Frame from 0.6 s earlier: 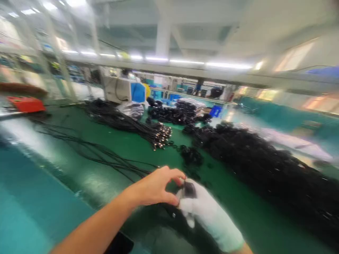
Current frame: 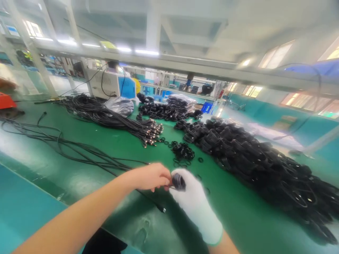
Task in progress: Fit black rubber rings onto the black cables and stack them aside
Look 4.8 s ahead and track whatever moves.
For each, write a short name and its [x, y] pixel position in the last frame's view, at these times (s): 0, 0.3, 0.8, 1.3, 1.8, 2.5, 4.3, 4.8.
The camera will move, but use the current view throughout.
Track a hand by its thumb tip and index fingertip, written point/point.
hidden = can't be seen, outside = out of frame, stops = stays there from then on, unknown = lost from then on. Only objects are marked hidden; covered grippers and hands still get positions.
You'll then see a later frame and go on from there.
black cable: [179, 182] [185, 185] [177, 184] [174, 178] [171, 180] [171, 183] hidden hidden
left hand: [167, 185]/[170, 192] [170, 184]/[173, 186] [173, 174]/[183, 172] [170, 165]/[172, 169] [168, 179]/[168, 183] [166, 175]/[173, 166] [101, 173]/[104, 172] [81, 164]/[87, 162]
right hand: [172, 190]/[171, 177] [182, 204]/[176, 180] [183, 182]/[170, 178] [172, 185]/[170, 169] [170, 191]/[166, 176] [179, 180]/[165, 180] unknown

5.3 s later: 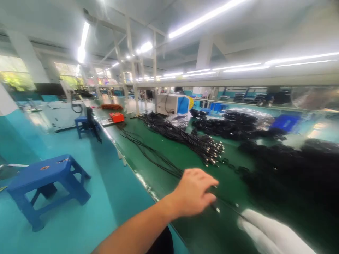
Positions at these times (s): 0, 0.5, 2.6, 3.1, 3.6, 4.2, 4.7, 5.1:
black cable: [217, 197] [288, 230] [302, 252] [287, 247] [289, 246] [284, 250] [277, 247] [294, 231]
left hand: [207, 191]/[209, 181] [280, 215]/[280, 224] [265, 213]/[265, 220] [261, 241]/[258, 244] [236, 202]/[238, 209] [264, 242]/[254, 236] [244, 209]/[247, 219] [255, 226]/[250, 233]

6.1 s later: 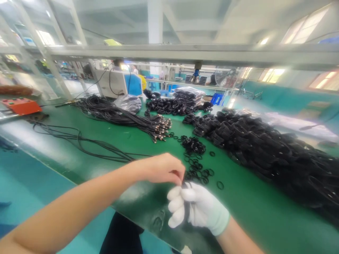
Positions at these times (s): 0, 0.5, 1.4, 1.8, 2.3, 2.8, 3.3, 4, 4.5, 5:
black cable: [186, 205] [181, 195] [185, 203] [187, 207] [184, 197] [184, 193] [182, 192] [180, 192] [221, 169] [218, 172]
left hand: [180, 185]/[178, 187] [174, 179]/[177, 181] [175, 194]/[185, 193] [182, 199]/[195, 200] [174, 187]/[189, 190] [179, 180]/[183, 176] [176, 181]/[177, 179] [172, 180]/[178, 181] [178, 167]/[178, 170] [183, 167]/[183, 171]
right hand: [185, 192]/[172, 197] [178, 191]/[167, 194] [182, 222]/[180, 244] [183, 225]/[173, 242] [175, 220]/[170, 180] [180, 193]/[170, 188] [175, 192]/[168, 190] [171, 192]/[165, 191] [215, 162]/[209, 159] [211, 165]/[206, 161]

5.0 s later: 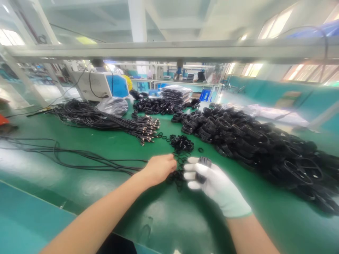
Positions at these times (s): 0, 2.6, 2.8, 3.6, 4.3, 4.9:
black cable: [203, 170] [176, 185] [192, 189] [184, 178] [175, 180] [175, 179]
left hand: [171, 168]/[172, 172] [165, 188]/[169, 191] [164, 196]/[168, 203] [170, 164]/[174, 158] [167, 170]/[176, 169] [169, 171]/[177, 163]

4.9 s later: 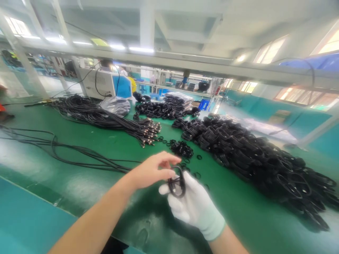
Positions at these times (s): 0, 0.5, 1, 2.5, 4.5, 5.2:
black cable: [177, 182] [177, 176] [175, 179] [195, 169] hidden hidden
black cable: hidden hidden hidden hidden [115, 160] [182, 184]
left hand: [172, 174]/[180, 167] [173, 172]/[174, 175] [174, 180]/[172, 182] [163, 165]/[164, 164] [103, 154]/[111, 155] [177, 173]/[178, 179]
right hand: [183, 171]/[167, 180] [173, 187]/[171, 173] [173, 191]/[168, 176] [194, 175]/[196, 162] [176, 172]/[160, 174] [169, 191]/[159, 202]

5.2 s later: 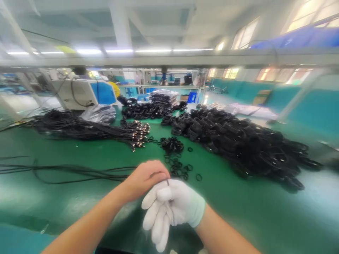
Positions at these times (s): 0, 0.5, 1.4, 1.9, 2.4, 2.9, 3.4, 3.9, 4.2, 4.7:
black cable: [167, 181] [172, 193] [163, 194] [164, 193] [169, 187] [155, 210] [167, 182] [151, 213] [149, 210] [168, 177]
right hand: [155, 191]/[144, 205] [198, 145]/[200, 152] [160, 193]/[142, 195] [162, 183]/[151, 185] [168, 175]/[158, 173] [151, 204]/[138, 208] [165, 168]/[159, 163] [146, 203]/[138, 206] [145, 202]/[140, 199] [171, 161]/[165, 155]

